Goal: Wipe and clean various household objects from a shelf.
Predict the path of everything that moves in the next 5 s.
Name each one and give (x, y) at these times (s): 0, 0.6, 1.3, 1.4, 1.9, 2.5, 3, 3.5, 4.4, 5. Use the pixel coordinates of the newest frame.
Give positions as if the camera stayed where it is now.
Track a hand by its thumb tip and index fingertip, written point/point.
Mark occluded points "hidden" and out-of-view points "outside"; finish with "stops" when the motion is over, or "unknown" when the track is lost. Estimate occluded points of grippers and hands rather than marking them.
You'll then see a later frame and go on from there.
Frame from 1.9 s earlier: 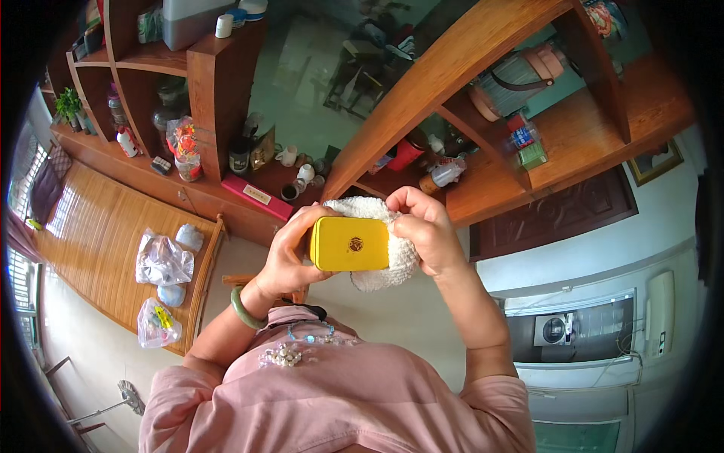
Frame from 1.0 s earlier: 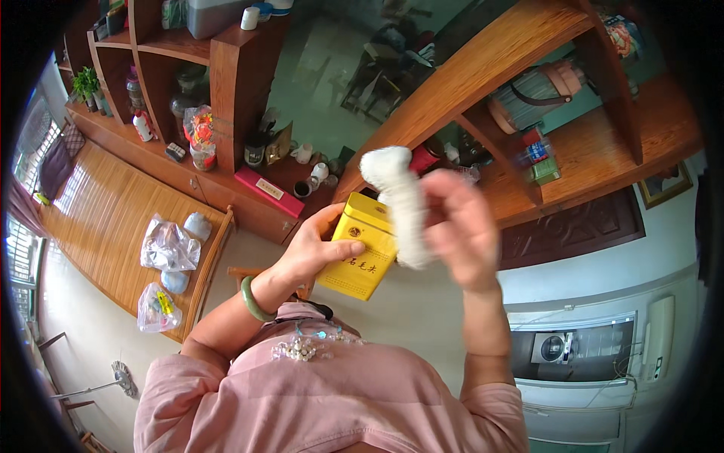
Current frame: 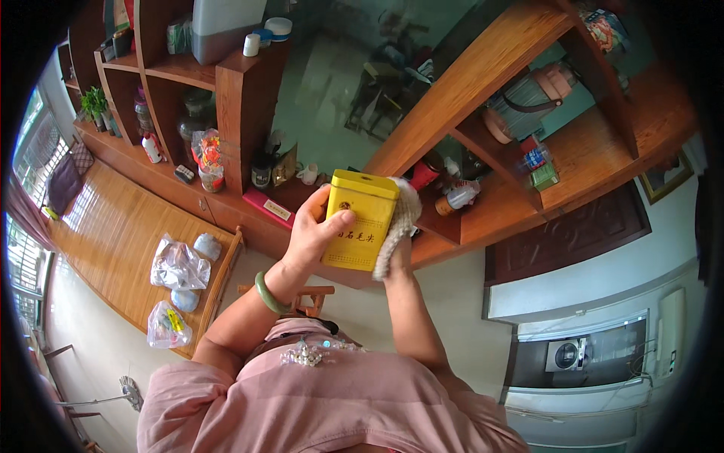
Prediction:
yellow tea tin: (358, 226) (355, 192) (353, 288) (353, 285) (345, 286) (392, 278) (385, 276) (391, 270) (378, 260) (381, 264)
yellow tin lid: (366, 182) (360, 151) (403, 223) (409, 233) (436, 283) (479, 280) (476, 280) (447, 280) (413, 254) (432, 252)
white knitted cloth: (400, 221) (372, 246) (383, 272) (384, 278) (448, 268) (483, 261) (476, 255) (457, 263) (415, 262) (432, 260)
left hand: (352, 213)/(350, 192) (349, 190)/(335, 150) (342, 308)/(361, 268) (340, 313)/(355, 277) (353, 318)/(325, 251) (395, 318)/(371, 244) (389, 316)/(361, 242) (394, 302)/(381, 252) (376, 306)/(390, 250) (377, 295)/(355, 247)
right hand: (387, 209)/(365, 202) (337, 256)/(353, 235) (370, 309)/(369, 266) (375, 308)/(375, 268) (436, 321)/(453, 261) (475, 308)/(502, 259) (457, 298)/(481, 241) (430, 314)/(461, 250) (401, 285)/(409, 253) (410, 290)/(421, 252)

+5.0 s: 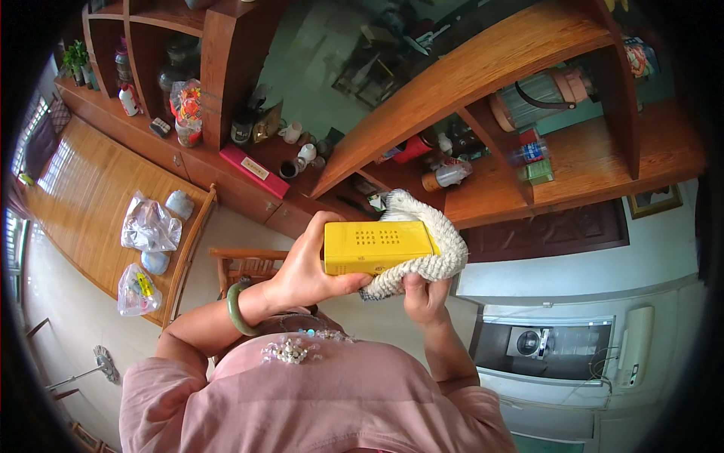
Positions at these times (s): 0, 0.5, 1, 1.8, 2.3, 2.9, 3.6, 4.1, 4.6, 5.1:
yellow tea tin: (374, 247) (338, 235) (344, 239) (375, 187) (367, 185) (379, 199) (350, 251) (382, 184) (339, 168) (322, 224)
yellow tin lid: (431, 240) hidden hidden (419, 161) (419, 167) (436, 185) (424, 172) (416, 162) (354, 121) (350, 135)
white knitted cloth: (430, 249) (363, 225) (355, 215) (438, 207) (416, 216) (421, 228) (385, 242) (384, 225) (347, 229) (356, 161)
left hand: (367, 281)/(346, 225) (361, 259)/(343, 207) (359, 261)/(351, 213) (375, 208)/(360, 182) (358, 200)/(344, 176) (379, 233)/(353, 192) (341, 274)/(351, 221) (370, 202)/(354, 152) (305, 135)/(357, 144) (324, 173)/(356, 179)
right hand: (405, 279)/(419, 238) (366, 253)/(384, 213) (353, 202)/(364, 211) (396, 207)/(428, 190) (387, 222)/(394, 208) (422, 217)/(446, 170) (358, 198)/(348, 207) (404, 211)/(425, 177) (342, 262)/(344, 242) (346, 204)/(365, 158)

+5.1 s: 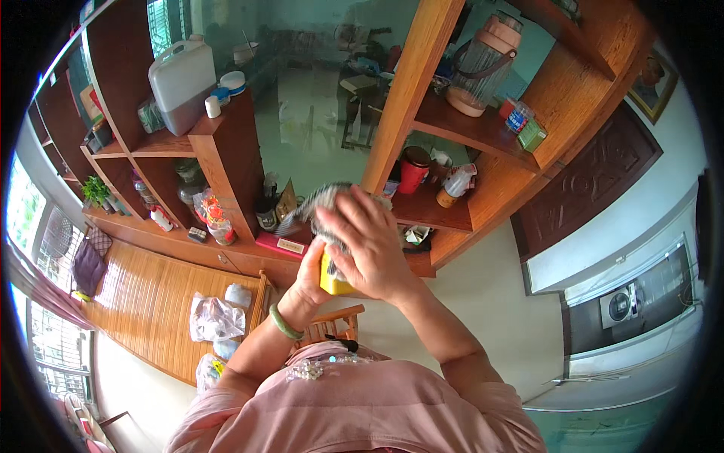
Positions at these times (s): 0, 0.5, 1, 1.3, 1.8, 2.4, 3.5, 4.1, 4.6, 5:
yellow tea tin: (335, 272) (327, 239) (389, 215) (524, 96) (592, 23) outside (506, 119) stops
yellow tin lid: (324, 193) (327, 204) (399, 183) (535, 55) (592, 3) hidden (518, 101) stops
white knitted cloth: (322, 213) (351, 235) (415, 293) hidden hidden hidden (474, 313) (484, 312) (527, 250) (506, 249)
colorful printed tin with black lid: hidden hidden outside outside outside outside outside (580, 85) (464, 100) (471, 95)
left hand: (318, 230)/(349, 226) (317, 236)/(325, 221) (396, 221)/(386, 193) (529, 116)/(510, 63) (605, 21)/outside outside outside (566, 96)/(574, 28) (463, 108)/(450, 67) (471, 117)/(454, 72)
right hand: (330, 249)/(328, 208) (347, 245)/(357, 217) (417, 290)/(414, 287) (450, 306)/(445, 307) (459, 319)/(456, 315) (487, 301)/(486, 296) (478, 318)/(474, 312) (482, 314)/(482, 318) (541, 307)/(542, 305) (539, 286)/(549, 289)

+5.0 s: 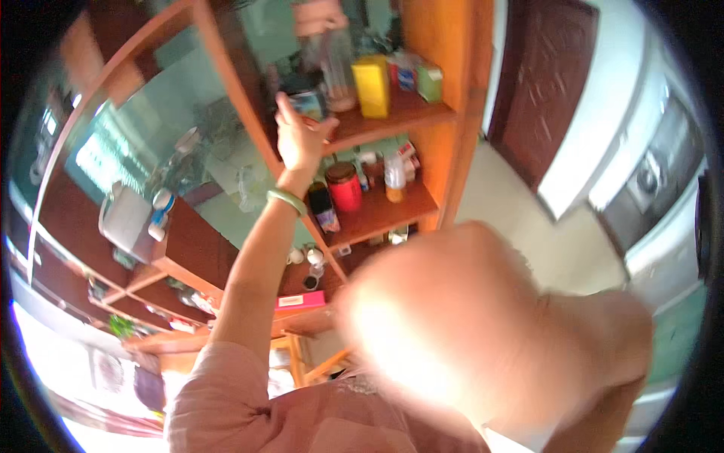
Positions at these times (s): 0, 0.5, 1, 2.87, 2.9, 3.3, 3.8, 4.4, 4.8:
white knitted cloth: (329, 290) (378, 261) (434, 207) (374, 200) (369, 214) (349, 285) (363, 303) (370, 314) (380, 329)
colorful printed tin with black lid: (305, 104) (301, 121) stops
yellow plush horse: hidden hidden hidden (123, 204) (130, 216) (186, 248) (248, 358) (121, 302) (172, 344)
left hand: (322, 123)/(275, 97) (403, 236)/(405, 232) (379, 230)/(381, 220) (116, 263)/(109, 249) (125, 274)/(117, 260) (176, 318)/(161, 309) (223, 357)/(222, 350) (106, 354)/(101, 350) (151, 361)/(145, 358)
right hand: (400, 312)/(430, 303) (345, 204)/(362, 206) (416, 172)/(426, 178) (375, 176)/(377, 171) (368, 188)/(369, 183) (347, 259)/(348, 256) (356, 274)/(359, 273) (362, 286)/(364, 286) (372, 295)/(375, 293)

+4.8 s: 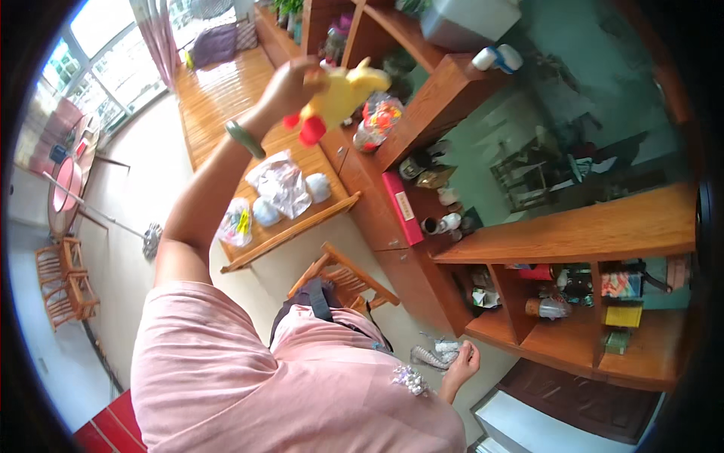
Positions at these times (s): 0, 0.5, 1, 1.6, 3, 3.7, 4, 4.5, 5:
white knitted cloth: (436, 353) (432, 354) (394, 388) (410, 377) hidden hidden (674, 302) (543, 349) (499, 377)
yellow plush horse: (337, 96) (333, 219) (414, 215) (423, 211) (411, 203) stops
clear bottle with white lid: hidden hidden hidden hidden hidden hidden hidden (549, 311) (521, 341)
left hand: (327, 87)/(326, 74) (324, 219)/(327, 213) (410, 228)/(417, 224) (424, 207)/(433, 197) unknown
right hand: (470, 343)/(469, 342) (454, 345)/(453, 344) (410, 387)/(410, 389) (427, 377)/(429, 376) unknown

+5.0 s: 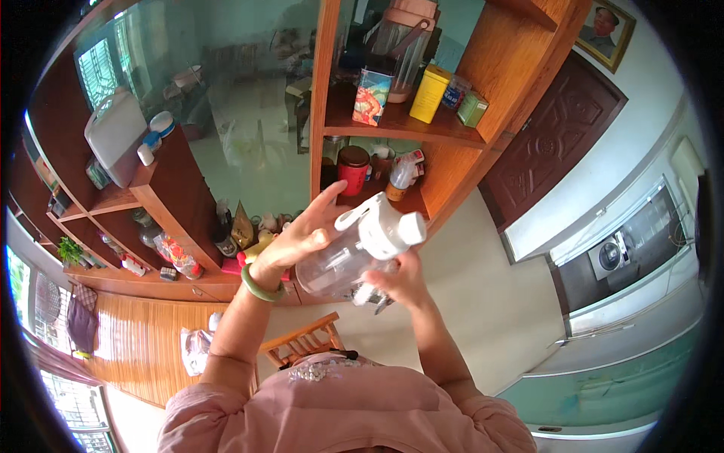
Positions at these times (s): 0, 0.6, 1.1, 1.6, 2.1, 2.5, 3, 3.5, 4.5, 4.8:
white knitted cloth: (376, 292) (373, 225) (419, 228) (397, 239) (414, 256) (423, 240) (416, 233) (426, 220) (393, 233) (405, 236)
clear bottle with white lid: (358, 247) (353, 219) (380, 236) (374, 196) (391, 239) (400, 228) (399, 196) (405, 194) (361, 181) (366, 203)
left hand: (330, 238)/(343, 184) (343, 246)/(354, 223) (377, 274)/(366, 219) (377, 238)/(347, 187) (382, 270)/(385, 221) (382, 271)/(364, 198) (400, 248)/(367, 176) (404, 245)/(383, 181) (348, 187)/(362, 178) (337, 181)/(375, 181)
right hand: (364, 276)/(372, 240) (368, 265)/(368, 243) (421, 216)/(403, 200) (384, 256)/(394, 231) (426, 223)/(409, 192) (419, 224)/(421, 194) (427, 231)/(416, 207) (420, 249)/(417, 208) (374, 241)/(400, 213) (413, 225)/(413, 214)

